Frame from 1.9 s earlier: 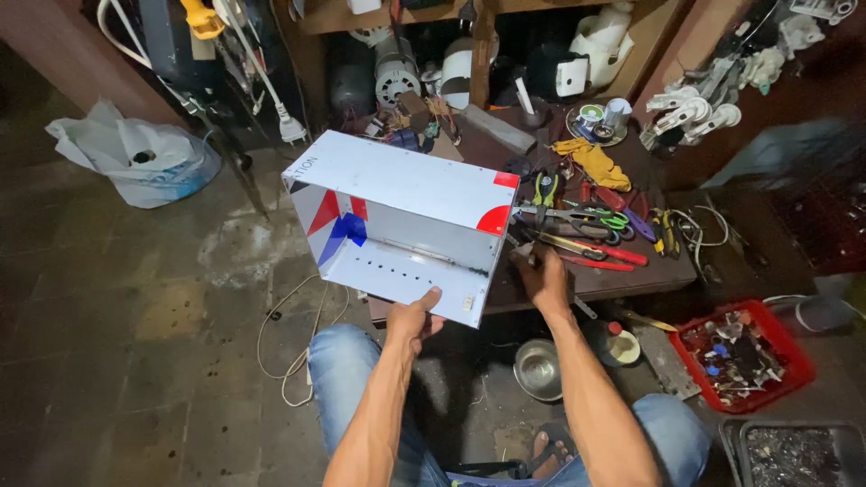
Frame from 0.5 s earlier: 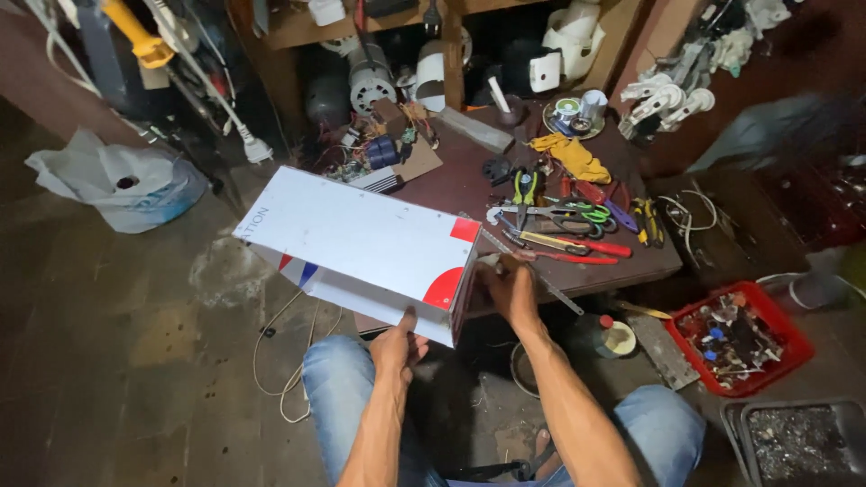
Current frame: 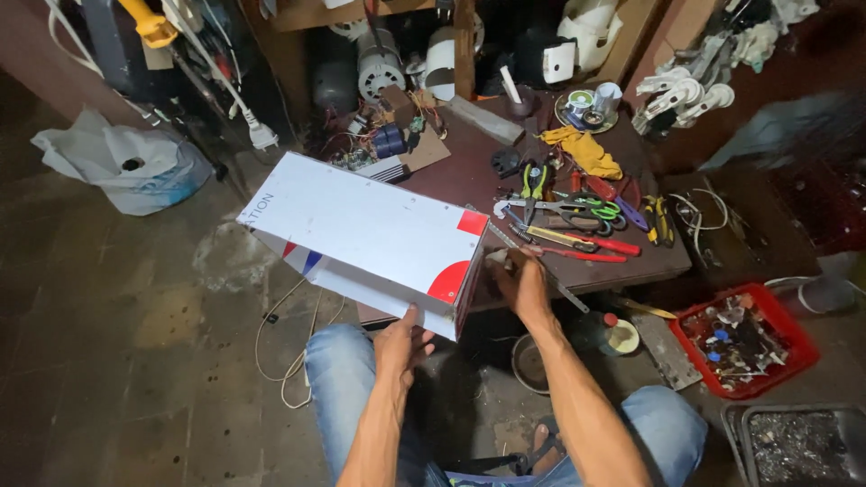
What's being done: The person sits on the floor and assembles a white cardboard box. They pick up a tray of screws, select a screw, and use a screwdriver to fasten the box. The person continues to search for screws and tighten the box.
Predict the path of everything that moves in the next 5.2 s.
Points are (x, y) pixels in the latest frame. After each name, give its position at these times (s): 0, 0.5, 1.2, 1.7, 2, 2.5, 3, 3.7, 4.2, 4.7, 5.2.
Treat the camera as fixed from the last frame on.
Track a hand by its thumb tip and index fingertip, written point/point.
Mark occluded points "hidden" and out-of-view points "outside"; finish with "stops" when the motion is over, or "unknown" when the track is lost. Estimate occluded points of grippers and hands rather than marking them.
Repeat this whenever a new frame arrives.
small white glue bottle: (497, 257) (522, 305) (543, 348) (507, 349) (530, 311) (549, 326) (554, 345) (545, 331) (546, 336) (543, 332) (539, 334)
small white wiping rag: hidden hidden hidden (506, 203) (556, 265) (576, 318) (579, 314) (598, 340) (587, 339) (591, 327) (582, 344)
left hand: (416, 307)/(417, 321) (513, 357)/(493, 324) (542, 349)/(546, 341) (514, 354)/(515, 339) (557, 297)/(543, 273) (581, 320)/(573, 301) (540, 320)/(591, 326) (587, 329)/(585, 330) (590, 344)/(588, 323) (578, 328)/(579, 318) (577, 335)/(578, 341)
right hand: (489, 265)/(498, 260) (516, 309)/(513, 302) (557, 255)/(548, 252) (505, 202)/(505, 203) (570, 261)/(566, 272) (592, 312)/(587, 324) (599, 313)/(589, 323) (615, 342)/(600, 323) (610, 330)/(596, 335) (597, 334)/(598, 315) (596, 339)/(599, 320)

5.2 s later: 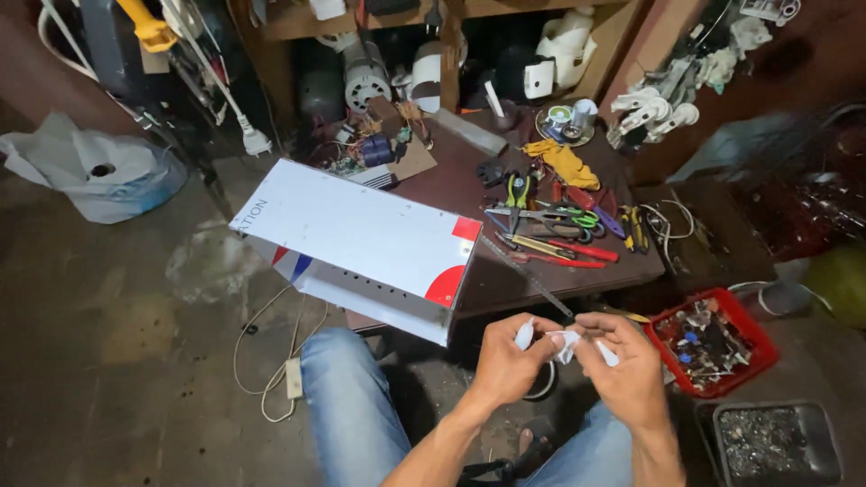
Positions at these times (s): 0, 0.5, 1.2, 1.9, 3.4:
small white glue bottle: (524, 335) (542, 350) (556, 360) hidden hidden
small white wiping rag: (564, 345) (580, 322) (574, 345) (583, 350) (579, 275)
left hand: (560, 336)/(561, 342) (536, 325)/(558, 319) (564, 330)/(576, 347) (575, 343)/(577, 355) (555, 268)/(559, 259)
right hand: (577, 340)/(579, 322) (593, 315)/(589, 307) (583, 350)/(575, 330) (595, 337)/(592, 328) (574, 279)/(570, 258)

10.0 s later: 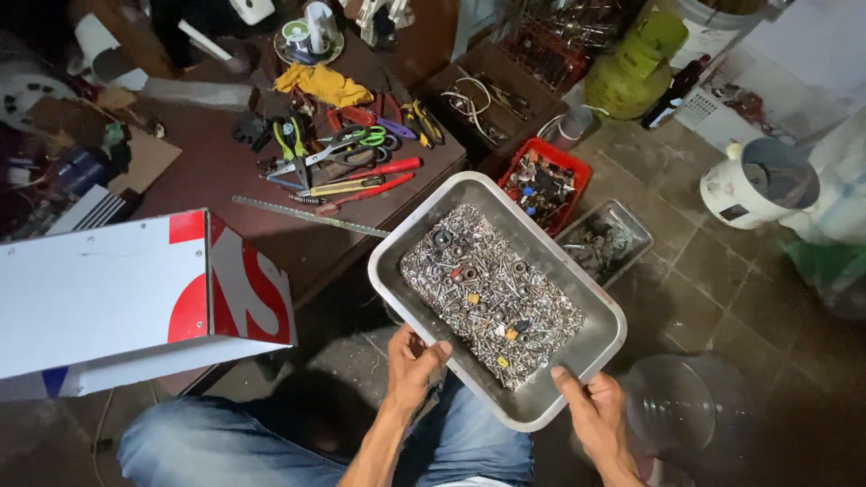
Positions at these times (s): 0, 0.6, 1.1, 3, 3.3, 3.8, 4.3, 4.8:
white box with red and blue print: (135, 300) (135, 300) (135, 300) (135, 300) (135, 300) (135, 300) (135, 300) (101, 311)
metal tray of screws: (495, 298) (506, 294) (524, 292) (533, 306) (533, 306) (533, 306) hidden hidden
left hand: (448, 345)/(441, 344) (455, 340)/(444, 341) (467, 338)/(460, 333) (254, 398)/(241, 376) (247, 395)/(228, 371) (249, 379)/(233, 352) (257, 372)/(256, 364) (259, 345)/(266, 351)
right hand: (559, 371)/(555, 382) (566, 369)/(563, 373) (579, 373)/(574, 375) unknown

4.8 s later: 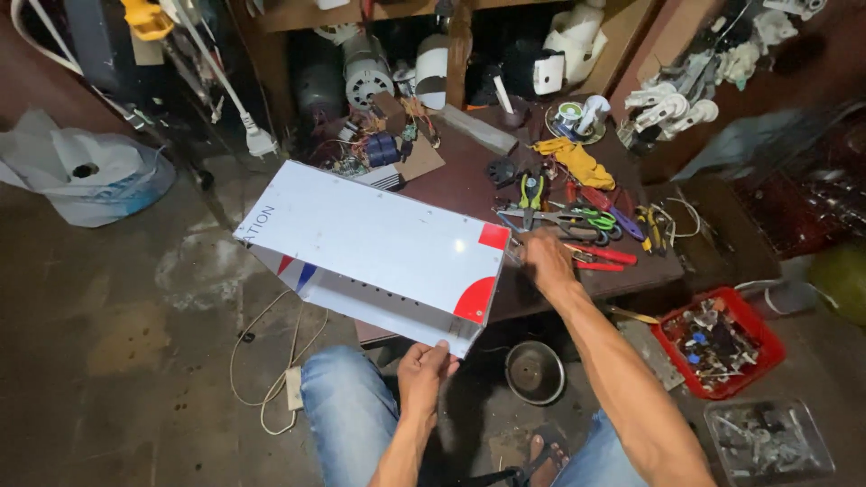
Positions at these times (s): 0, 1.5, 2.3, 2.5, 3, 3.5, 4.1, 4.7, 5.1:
white box with red and blue print: (376, 257) (408, 240) (415, 241) (419, 239) (411, 241) (416, 241) stops
right hand: (525, 254)/(526, 256) (460, 350)/(464, 343) (465, 358)/(468, 336) (458, 350)/(466, 339) (455, 338)/(463, 345) (460, 338)/(468, 341) (464, 337)/(468, 340) (455, 338)/(469, 353) (460, 336)/(460, 344)

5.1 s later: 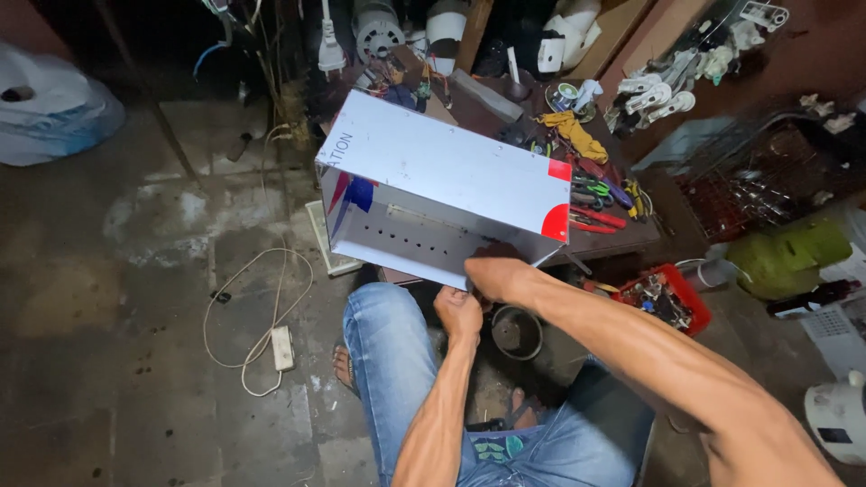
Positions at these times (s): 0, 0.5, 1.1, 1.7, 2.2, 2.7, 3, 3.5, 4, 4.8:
white box with red and blue print: (442, 189) (435, 194) (424, 200) (380, 204) (341, 186) (371, 211) stops
metal tray of screws: hidden hidden hidden hidden (660, 429) (660, 429) (647, 431) (749, 431) (798, 365) (741, 368)
short screwdriver: hidden hidden (506, 266) (552, 222) (553, 221) (555, 220) (555, 219) (555, 219) hidden hidden
left hand: (470, 294)/(474, 294) (477, 291)/(478, 291) (477, 293)/(472, 292) (482, 302)/(480, 299) (483, 309)/(475, 301) (497, 349)/(494, 345) (506, 361)/(498, 357) (543, 359)/(533, 353) (660, 404)/(640, 370) (594, 405)/(585, 387)
right hand: (483, 282)/(482, 289) (476, 283)/(486, 297) (502, 311)/(491, 309) (566, 225)/(564, 215) (596, 230)/(588, 209) outside outside outside (713, 472)/(706, 482) (729, 453)/(711, 428)

